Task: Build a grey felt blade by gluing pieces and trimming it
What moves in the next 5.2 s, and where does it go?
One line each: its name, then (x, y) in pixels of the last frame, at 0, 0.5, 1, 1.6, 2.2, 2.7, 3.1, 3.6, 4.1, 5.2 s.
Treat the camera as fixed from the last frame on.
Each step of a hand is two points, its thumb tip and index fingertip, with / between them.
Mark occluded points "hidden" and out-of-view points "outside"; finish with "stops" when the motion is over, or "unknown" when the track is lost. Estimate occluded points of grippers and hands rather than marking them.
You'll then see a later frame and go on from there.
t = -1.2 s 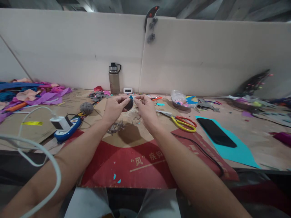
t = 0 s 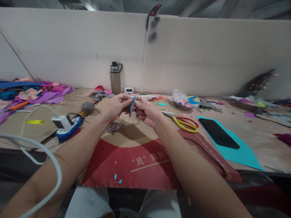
grey curved felt blade with teal tip: (132, 107) (131, 112) (127, 101) (127, 101) (125, 104) (128, 104) (126, 103) (126, 102) (125, 106) (116, 105)
blue hot glue gun: (153, 109) (153, 109) (153, 109) (153, 109) (153, 109) (153, 109) (153, 109) (153, 109) (153, 109) (146, 110)
left hand: (134, 100)/(131, 100) (137, 102)/(134, 102) (127, 103)/(129, 102) (127, 102)/(132, 96) (128, 107)/(131, 100) (133, 108)/(132, 98) (133, 106)/(130, 95) (132, 102)/(132, 95) (127, 94)/(129, 96) (120, 92)/(119, 95)
right hand: (135, 101)/(135, 100) (137, 99)/(140, 100) (134, 99)/(137, 100) (133, 100)/(133, 102) (132, 104)/(130, 104) (136, 100)/(136, 104) (136, 101)/(132, 100) (137, 102)/(133, 99) (129, 107)/(127, 98) (148, 116)/(150, 117)

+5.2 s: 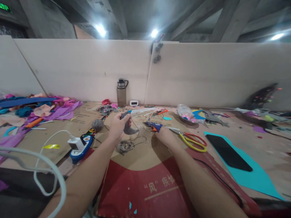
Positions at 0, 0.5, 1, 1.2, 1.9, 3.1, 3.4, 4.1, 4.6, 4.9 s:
grey curved felt blade with teal tip: (127, 125) (125, 125) (127, 127) (127, 127) (127, 127) (127, 126) (127, 126) (124, 119) stops
blue hot glue gun: (155, 127) (157, 113) (149, 115) (149, 116) (148, 117) (149, 117) (149, 117) (157, 114) (156, 116) (155, 116)
left hand: (131, 114)/(130, 115) (129, 114)/(126, 115) (131, 114)/(128, 116) (131, 115)/(129, 116) (131, 115)/(129, 116) (131, 114)/(129, 116) (131, 114)/(130, 116) (126, 119)/(128, 117) stops
right hand: (156, 132)/(157, 132) (155, 124)/(156, 118) (149, 125)/(148, 121) (148, 126)/(147, 121) (148, 127)/(147, 121) (149, 126)/(148, 119) (149, 126)/(148, 119) (158, 123)/(155, 117) (155, 125)/(153, 118) (155, 126)/(153, 118)

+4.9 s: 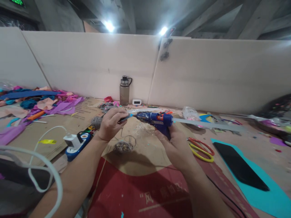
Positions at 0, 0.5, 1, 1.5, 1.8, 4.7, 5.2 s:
grey curved felt blade with teal tip: (124, 119) (123, 119) (123, 119) (123, 119) (121, 118) (126, 127) (125, 124)
left hand: (126, 119)/(128, 117) (126, 119)/(128, 117) (126, 118)/(127, 116) (126, 118)/(128, 116) (125, 116)/(126, 115) (132, 115)/(129, 117) (132, 115)/(129, 117)

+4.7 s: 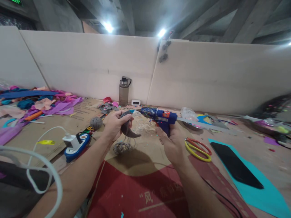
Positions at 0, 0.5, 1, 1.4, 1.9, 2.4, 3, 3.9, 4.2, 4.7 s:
grey curved felt blade with teal tip: (126, 127) (125, 124) (123, 120) (123, 120) (122, 120) (124, 125) (124, 121) (126, 127) stops
blue hot glue gun: (161, 116) (159, 118) (158, 120) (157, 120) (157, 120) (153, 126) (162, 136) stops
left hand: (132, 115)/(129, 117) (132, 116)/(129, 117) (126, 120)/(127, 118) (126, 120)/(127, 118) (125, 120)/(125, 117) (129, 112)/(126, 114) (129, 114)/(127, 114) (132, 114)/(128, 115) (132, 115)/(130, 115) (130, 113)/(128, 116)

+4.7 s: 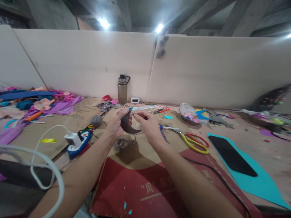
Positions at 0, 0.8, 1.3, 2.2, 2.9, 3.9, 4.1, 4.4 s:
grey curved felt blade with teal tip: (126, 124) (126, 124) (130, 119) (127, 118) (124, 118) (128, 120) stops
left hand: (129, 109)/(128, 112) (132, 114)/(132, 117) (136, 123)/(138, 120) (130, 117)/(132, 112) (129, 117)/(130, 114) (128, 112)/(127, 112) (128, 109)/(127, 112) (129, 110)/(127, 114)
right hand: (135, 115)/(132, 115) (137, 115)/(137, 119) (140, 117)/(141, 121) (138, 117)/(136, 117) (136, 119)/(132, 118) (135, 124)/(128, 113) (134, 124)/(128, 112) (135, 120)/(131, 116)

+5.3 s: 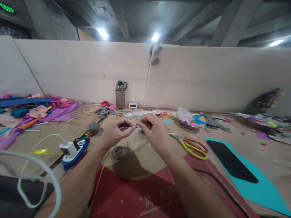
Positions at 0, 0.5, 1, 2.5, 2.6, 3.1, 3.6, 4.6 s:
grey curved felt blade with teal tip: (126, 127) (126, 127) (124, 127) (123, 129) (123, 129) (123, 132) (125, 133) (124, 124)
left hand: (135, 128)/(133, 128) (130, 126)/(132, 124) (128, 126)/(129, 123) (126, 118)/(124, 121) (125, 118)/(123, 121) (125, 118)/(124, 121) (127, 119)/(126, 123) (131, 123)/(129, 123)
right hand: (138, 122)/(140, 125) (139, 124)/(137, 126) (136, 126)/(132, 127) (124, 136)/(123, 121) (124, 137)/(123, 121) (133, 127)/(132, 122) (135, 124)/(134, 126) (137, 126)/(132, 125)

